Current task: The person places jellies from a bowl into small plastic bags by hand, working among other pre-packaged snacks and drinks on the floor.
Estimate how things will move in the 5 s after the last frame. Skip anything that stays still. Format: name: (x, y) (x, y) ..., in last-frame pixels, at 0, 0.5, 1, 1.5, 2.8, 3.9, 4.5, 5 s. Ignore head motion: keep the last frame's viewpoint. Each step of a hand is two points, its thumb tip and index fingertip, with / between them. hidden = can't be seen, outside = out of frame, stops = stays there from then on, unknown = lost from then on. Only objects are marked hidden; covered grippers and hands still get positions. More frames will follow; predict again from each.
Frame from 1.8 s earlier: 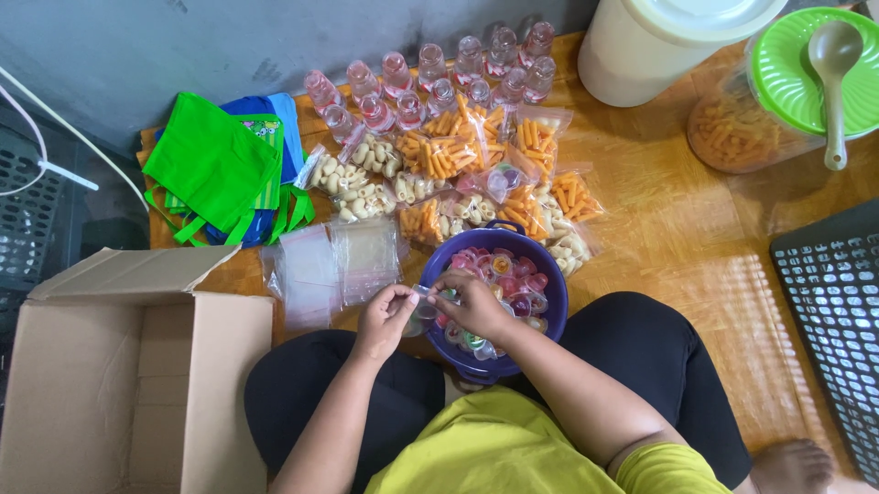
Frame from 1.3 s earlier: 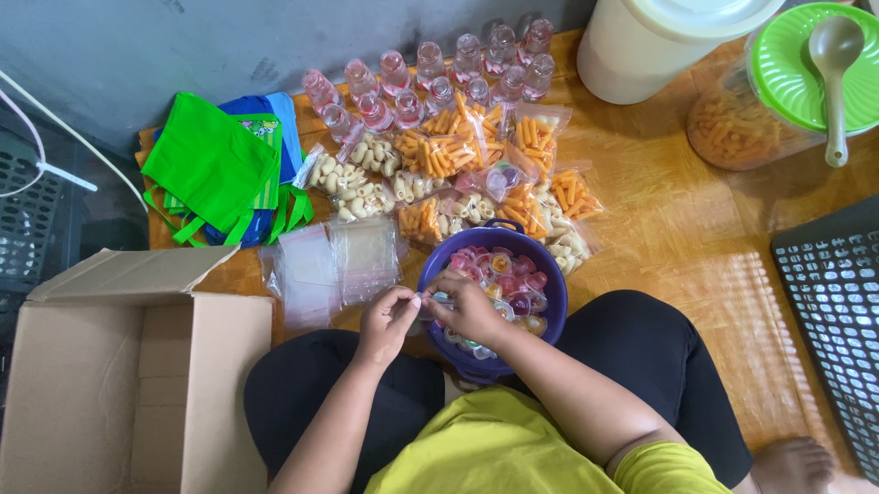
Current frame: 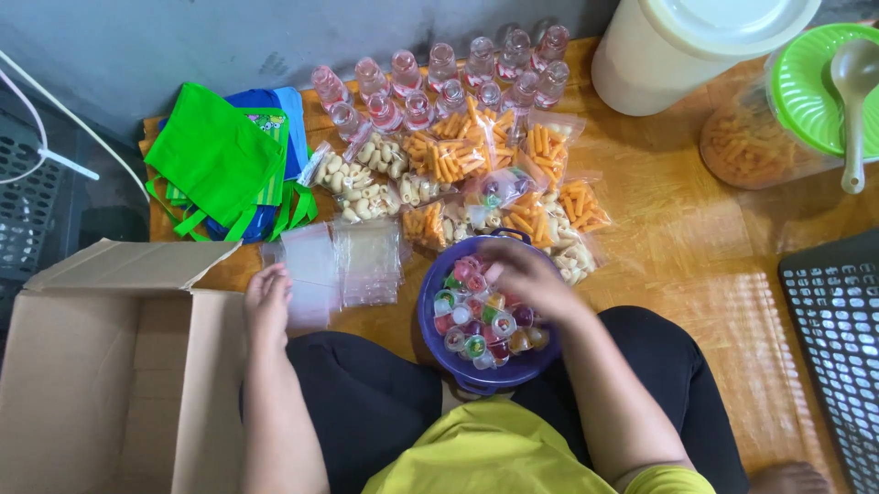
small clear plastic bag: hidden hidden hidden (421, 327) (342, 315) (398, 328) (405, 382) (403, 377)
left hand: (286, 276)/(282, 267) (320, 301)/(298, 283) (302, 284)/(303, 277) (406, 315)/(413, 295) (340, 319)/(346, 313) (406, 335)/(399, 319) (353, 326)/(430, 325) (420, 335)/(440, 336)
right hand: (485, 272)/(481, 249) (408, 437)/(397, 399) (408, 390)/(401, 370) (431, 321)/(428, 301) (435, 306)/(426, 304) (424, 325)/(425, 296) (436, 340)/(429, 337) (435, 344)/(435, 339)

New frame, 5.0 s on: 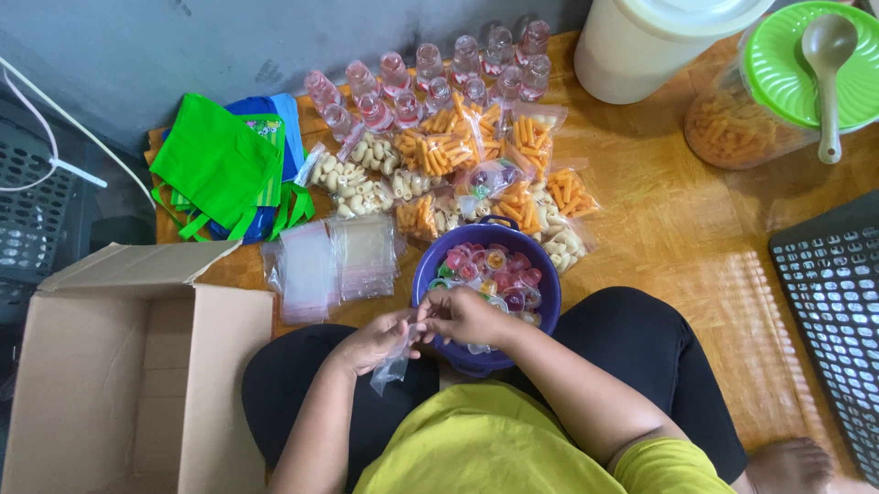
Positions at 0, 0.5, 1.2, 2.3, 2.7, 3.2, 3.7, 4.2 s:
small clear plastic bag: (394, 360) (398, 345) (402, 305) (399, 312) (408, 311) (405, 307) (404, 311) (404, 315)
green jelly cup: hidden hidden (449, 273) (449, 273) (449, 273) (449, 273) (447, 279) (409, 293)
pinkish-orange jelly cup: hidden hidden hidden hidden (428, 315) (402, 314) (401, 318) hidden
left hand: (409, 318)/(431, 322) (434, 370)/(432, 321) (425, 319)/(409, 286) (419, 317)/(409, 286) (426, 331)/(418, 294) (423, 325)/(414, 290) (420, 328)/(413, 291) (424, 334)/(418, 293)
right hand: (424, 327)/(423, 322) (419, 354)/(415, 357) (431, 277)/(442, 251) (438, 320)/(433, 306) (406, 328)/(402, 308) (484, 274)/(477, 255) (444, 285)/(441, 271) (420, 296)/(427, 298)

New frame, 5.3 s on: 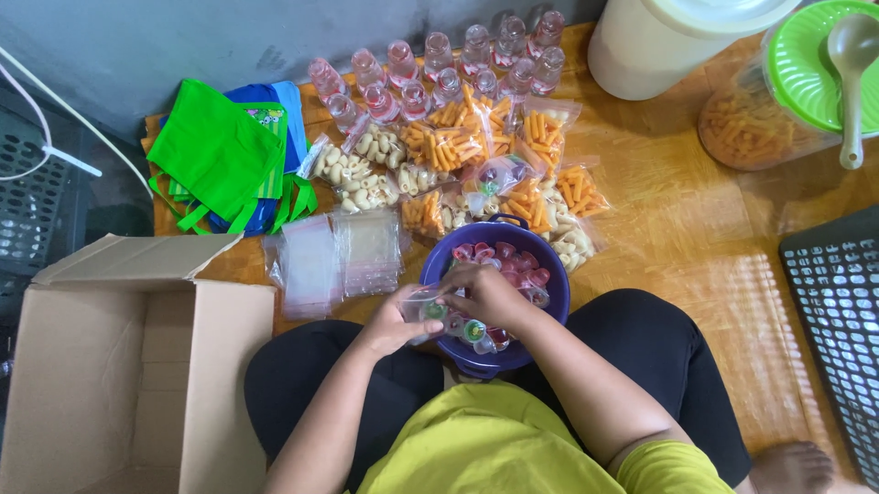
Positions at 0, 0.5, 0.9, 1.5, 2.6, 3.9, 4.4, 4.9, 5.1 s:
small clear bag of jellies: (490, 182) (490, 182) (490, 182) (490, 182) (490, 182) (490, 182) (490, 182) (557, 134) (546, 113)
small clear plastic bag: (424, 314) (424, 308) (424, 306) (427, 309) (431, 314) (435, 310) (427, 295) (420, 275) (429, 278)
green jelly cup: (434, 312) (432, 309) (433, 307) (431, 305) hidden hidden (435, 295) (429, 268) (437, 273)
left hand: (450, 333)/(439, 293) (453, 338)/(437, 290) (445, 327)/(433, 296) (429, 300)/(428, 293) (423, 296)/(425, 292) (424, 291)/(427, 294) (400, 280)/(402, 286) (389, 265)/(393, 262) (396, 266)/(402, 265)
right hand: (444, 299)/(440, 296) (443, 299)/(438, 294) (446, 297)/(440, 276) (446, 290)/(447, 281) (433, 297)/(433, 291) (432, 292)/(434, 289) (474, 227)/(486, 214) (567, 135)/(572, 116) (574, 121)/(586, 94)

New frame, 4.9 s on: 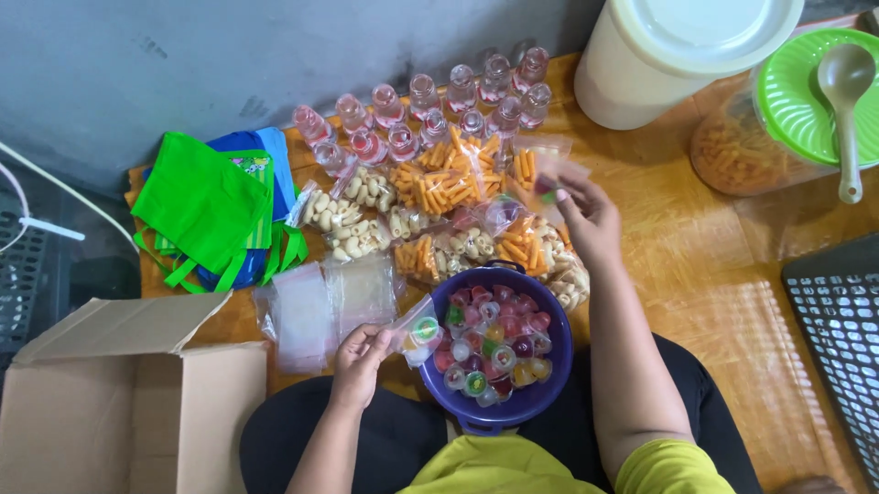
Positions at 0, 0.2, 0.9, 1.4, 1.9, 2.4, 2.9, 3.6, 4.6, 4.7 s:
small clear bag of jellies: (549, 189) (536, 171) (514, 192) stops
small clear plastic bag: (418, 333) (427, 337) (457, 259) (488, 222) stops
small clear plastic bag: hidden hidden hidden hidden (301, 325) (391, 384) (410, 361) (440, 398) (410, 364) (412, 362)
green jelly cup: (426, 329) (434, 334) (466, 272) (488, 228) stops
left hand: (382, 337)/(387, 333) (390, 338)/(396, 337) (346, 322)/(351, 305) (321, 336)/(296, 314) (299, 314)/(304, 309) (347, 356)/(386, 345) (398, 362)/(378, 378) (459, 426)/(427, 351) (431, 390)/(409, 342) (431, 389)/(410, 335)
right hand: (559, 198)/(563, 177) (565, 189)/(576, 157) (449, 282)/(451, 272) (505, 305)/(502, 286) (458, 370)/(444, 350) (410, 370)/(411, 322) (435, 356)/(439, 317) (452, 373)/(437, 380) (462, 370)/(463, 354) (461, 366)/(460, 349)

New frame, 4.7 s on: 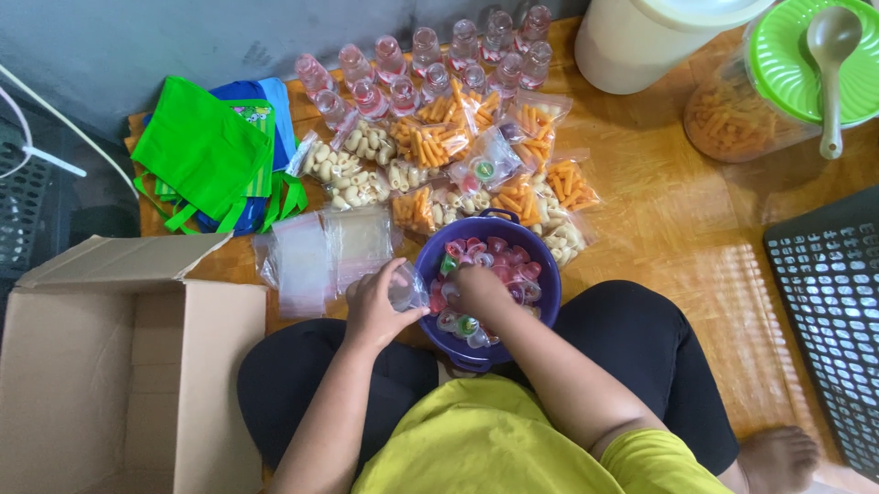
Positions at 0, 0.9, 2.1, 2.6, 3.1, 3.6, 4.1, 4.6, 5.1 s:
small clear plastic bag: (407, 288) (413, 294) (407, 319) (411, 337) (413, 318) (380, 294) (377, 291) (394, 302) (414, 322)
green jelly cup: (449, 265) (449, 265) (425, 261) (420, 308) (414, 306) (379, 283) (377, 279) (395, 288) (419, 317)
red jelly cup: hidden hidden (407, 320) (398, 314) (389, 308) (380, 302) (382, 298) (396, 306) hidden
left hand: (424, 314)/(405, 262) (440, 310)/(419, 270) (404, 306)/(426, 278) (405, 306)/(431, 296) (403, 291)/(423, 296) (347, 264)/(398, 262) (336, 267)/(398, 260) (360, 270)/(415, 270) (399, 285)/(432, 296)
right hand: (452, 300)/(452, 286) (451, 255)/(451, 251) (425, 277)/(423, 254) (413, 332)/(409, 306) (422, 298)/(416, 289) (454, 332)/(449, 318) (483, 271)/(484, 258) (467, 273)/(472, 258) (433, 320)/(422, 295)

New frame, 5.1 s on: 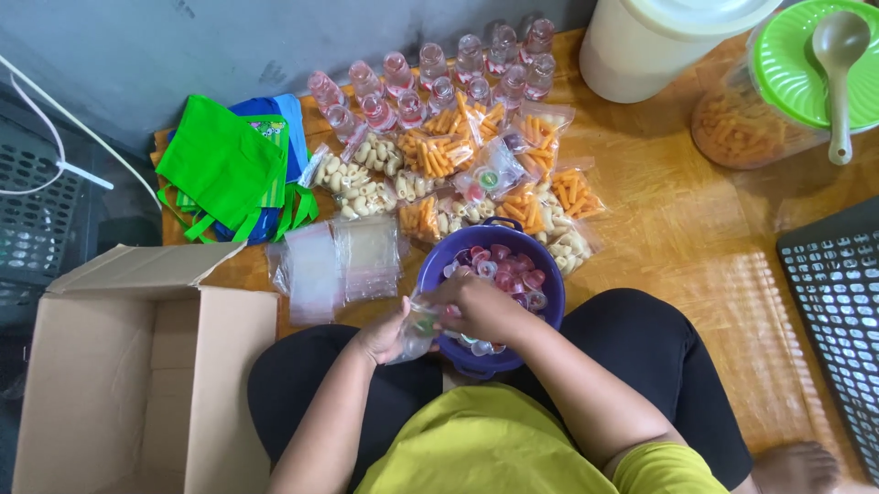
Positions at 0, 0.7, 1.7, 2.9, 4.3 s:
small clear plastic bag: (416, 331) (417, 311) (420, 309) (436, 312) (478, 184)
green jelly cup: (422, 325) hidden (412, 319) hidden (464, 208)
left hand: (403, 294)/(436, 305) (433, 306)/(426, 296) (413, 290)/(415, 286) (413, 291)/(415, 293) (378, 324)/(395, 305)
right hand: (432, 328)/(422, 304) (436, 306)/(428, 274) (436, 297)/(434, 292) (438, 296)/(468, 292) (404, 308)/(399, 300)

